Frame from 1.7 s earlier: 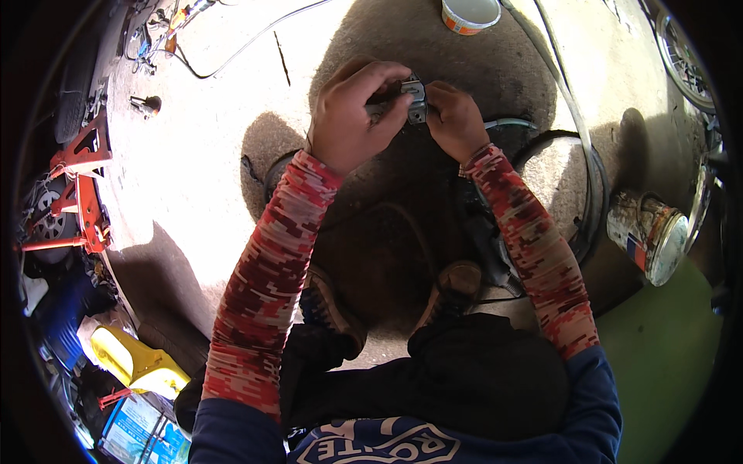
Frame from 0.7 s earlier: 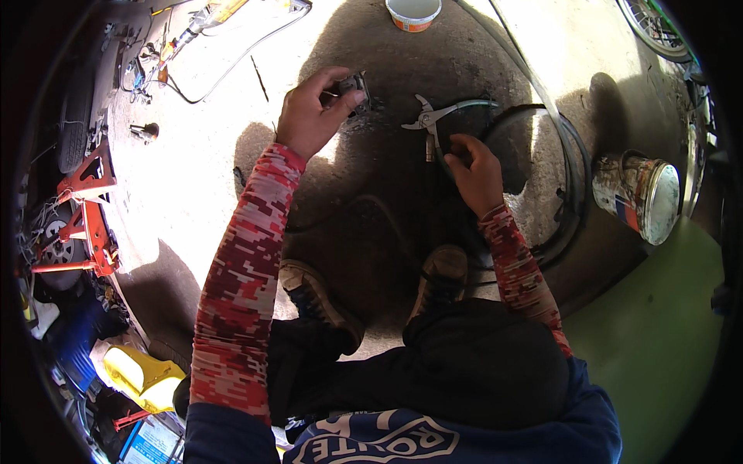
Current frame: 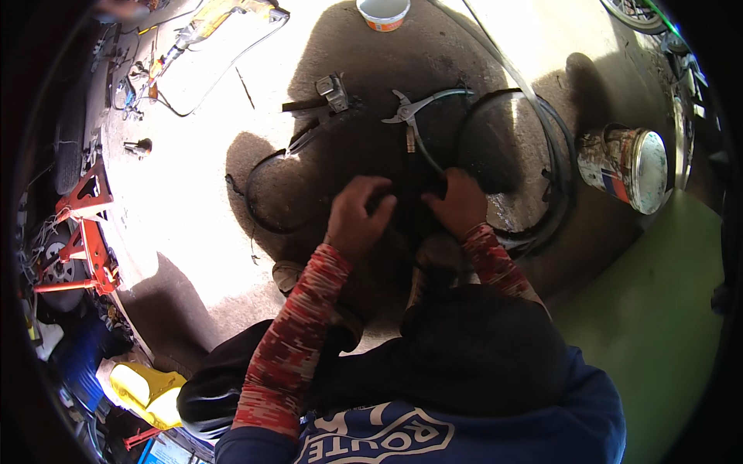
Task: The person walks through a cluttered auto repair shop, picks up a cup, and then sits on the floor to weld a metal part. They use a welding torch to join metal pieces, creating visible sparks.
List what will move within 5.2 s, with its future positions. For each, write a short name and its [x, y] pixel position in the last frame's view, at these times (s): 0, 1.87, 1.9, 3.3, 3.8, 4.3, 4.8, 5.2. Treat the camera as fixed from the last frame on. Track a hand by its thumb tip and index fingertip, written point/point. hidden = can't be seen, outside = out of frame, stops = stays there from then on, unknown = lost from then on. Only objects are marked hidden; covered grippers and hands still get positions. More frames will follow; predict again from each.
black welding torch with cable: hidden [232, 280] [232, 278] [213, 253] [201, 262] [275, 261] [258, 268] [281, 226]
slip-joint pliers: [410, 113] [410, 113] [410, 113] [410, 113] [410, 113] [404, 114] [426, 127] [329, 243]
left hand: [391, 198]/[387, 182] [212, 295]/[264, 255] [210, 294]/[264, 253] [202, 270]/[235, 238] [182, 281]/[220, 239] [273, 279]/[294, 255] [283, 280]/[293, 260] [332, 248]/[324, 229]
right hand: [434, 193]/[448, 176] [436, 399]/[387, 314] [421, 431]/[378, 359] [509, 152]/[529, 138] [562, 181]/[568, 171] [446, 101]/[437, 92] [474, 122]/[483, 109] [472, 216]/[494, 216]

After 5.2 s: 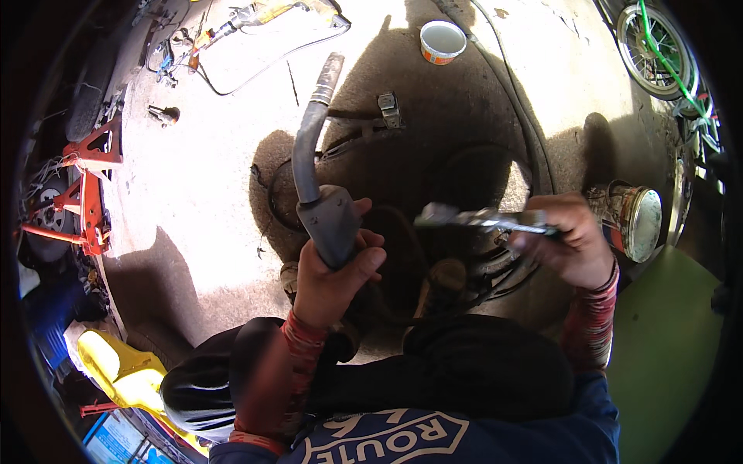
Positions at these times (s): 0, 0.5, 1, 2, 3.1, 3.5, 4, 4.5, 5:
black welding torch with cable: [330, 220] [334, 217] [320, 225] [354, 220] [381, 188] [383, 185] [375, 191] [381, 200] [384, 196]
slip-joint pliers: [482, 219] [368, 206] [405, 174] [402, 151] stops
left hand: [377, 249]/[370, 231] [373, 231]/[362, 230] [326, 226]/[342, 229] [353, 230]/[364, 230] [379, 193]/[386, 208] [383, 191]/[388, 204] [372, 196]/[379, 204] [367, 216]/[375, 217] [368, 213]/[376, 214]
right hand: [511, 237]/[526, 240] [399, 287]/[372, 236] [418, 232]/[400, 197] [413, 208]/[409, 177] [393, 204]/[407, 184] [391, 203]/[408, 184] [385, 210]/[409, 190] [376, 217]/[411, 193] [377, 215]/[409, 191]

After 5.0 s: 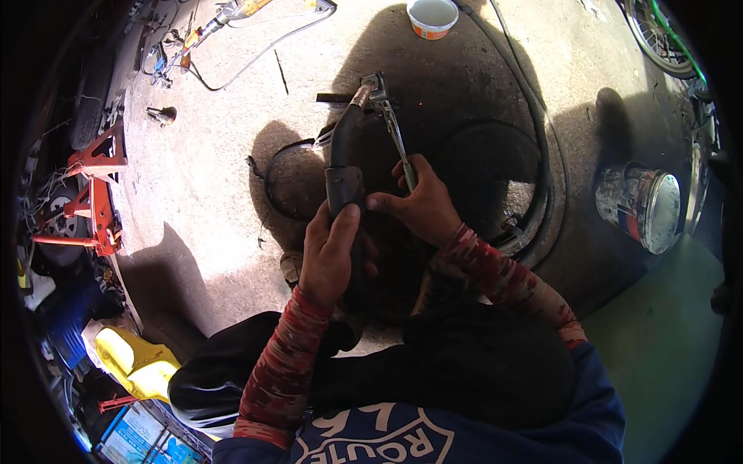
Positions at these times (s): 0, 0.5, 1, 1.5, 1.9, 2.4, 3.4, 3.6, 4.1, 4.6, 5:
metal door latch: [375, 87] [375, 87] [375, 87] [375, 87] [375, 87] [368, 90] [419, 80] [437, 71] [407, 112] [403, 117] [404, 119]
black welding torch with cable: [345, 189] [344, 187] [294, 203] [284, 227] [274, 200] [289, 211] stops
slip-joint pliers: [396, 133] [397, 131] [394, 137] [453, 127] [465, 108] stops
welding ground clamp: [337, 110] [337, 110] [337, 110] [337, 110] [337, 110] [342, 102] [354, 124] [344, 129] [346, 135] [368, 132] [372, 136]
left hand: [349, 203]/[363, 202] [350, 201]/[362, 202] [315, 212]/[324, 206] [295, 220]/[305, 212] [305, 199]/[290, 199] [336, 141]/[332, 96] [344, 173]/[333, 136] [334, 179]/[318, 137] [338, 188]/[318, 141] [350, 181]/[333, 135] [353, 185]/[333, 141]
right hand: [366, 204]/[402, 175] [366, 203]/[403, 176] [377, 191]/[400, 180] [447, 162]/[457, 155] [457, 134]/[470, 113] [390, 109]/[387, 89] [416, 99]/[410, 89] [428, 94]/[422, 83] [416, 122]/[406, 113] [414, 126]/[405, 118] [411, 129]/[403, 119]

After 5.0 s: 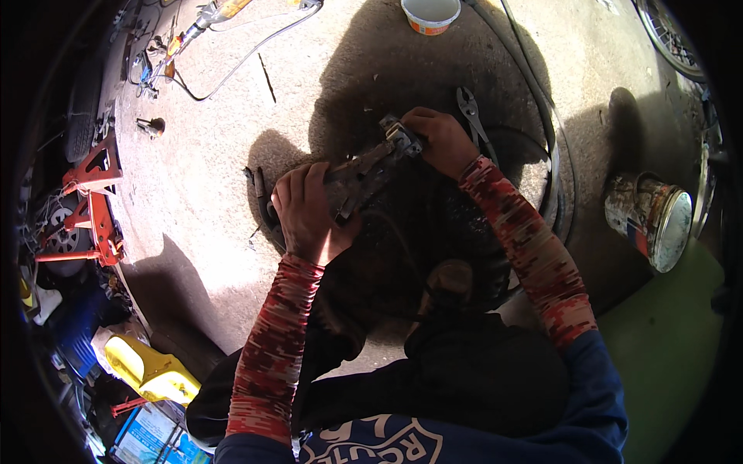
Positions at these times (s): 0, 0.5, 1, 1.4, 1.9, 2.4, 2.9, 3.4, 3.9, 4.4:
metal door latch: [401, 136] [397, 138] [391, 136] [387, 138] [382, 144] [383, 148] [382, 154] [375, 157] [422, 139] [418, 145]
welding ground clamp: [361, 175] [355, 187] [359, 200] [361, 196] [356, 203] [365, 206] [369, 210] [362, 204] [361, 160] [374, 159]
left hand: [348, 204]/[324, 161] [352, 240]/[335, 198] [357, 253]/[350, 211] [357, 241]/[367, 227] [358, 248]/[359, 235] [366, 254]/[372, 237] [375, 248]/[376, 238] [360, 241]/[357, 214] [362, 189]/[332, 155] [368, 184]/[343, 148]
right hand: [410, 139]/[400, 128] [410, 141]/[398, 131] [404, 143]/[396, 129] [396, 148]/[396, 136] [394, 152]/[393, 139] [397, 155]/[394, 140] [397, 158]/[392, 144] [401, 155]/[387, 144] [447, 144]/[445, 138] [450, 149]/[441, 136]

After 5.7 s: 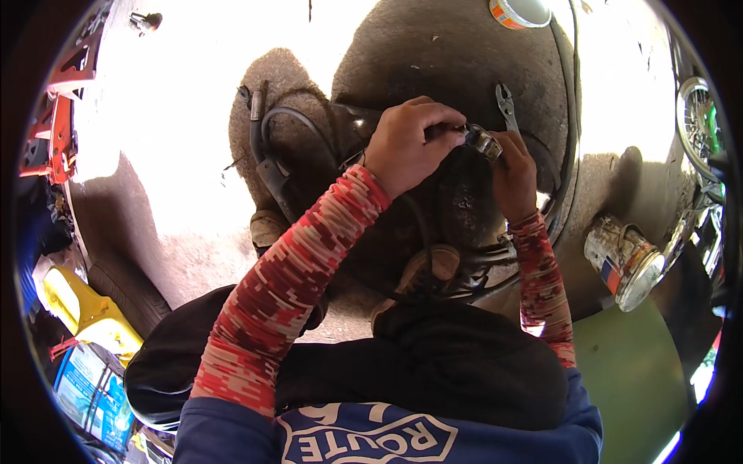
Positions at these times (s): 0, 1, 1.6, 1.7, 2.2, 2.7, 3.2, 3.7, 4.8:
metal door latch: [481, 140] [460, 137] [457, 135] [458, 133] [452, 128] stops
black welding torch with cable: [274, 177] [274, 177] [274, 177] [274, 177] [274, 177] [274, 177] [271, 173] [264, 177] [356, 177]
left hand: [454, 138]/[456, 117] [443, 140]/[443, 135] [437, 139]/[440, 133] [438, 140]/[440, 134] [440, 154]/[433, 131] [348, 157]/[347, 141] [287, 173]/[256, 173] [280, 179]/[288, 170] [372, 200]/[372, 209]
right hand: [493, 155]/[486, 135] [482, 150]/[478, 137] [478, 147]/[473, 134] [478, 147]/[473, 133] [475, 141]/[468, 128] stops

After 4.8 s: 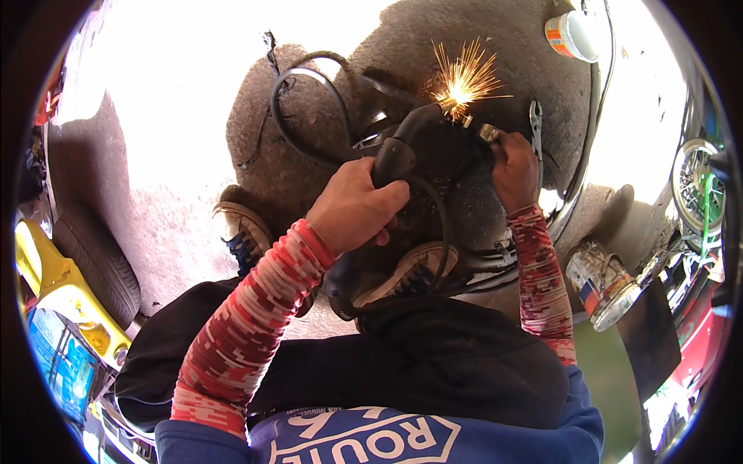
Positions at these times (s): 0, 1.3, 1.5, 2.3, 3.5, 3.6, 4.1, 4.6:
black welding torch with cable: [394, 160] [385, 167] [387, 166] [388, 166] [391, 169] [392, 168] [387, 167] [378, 164]

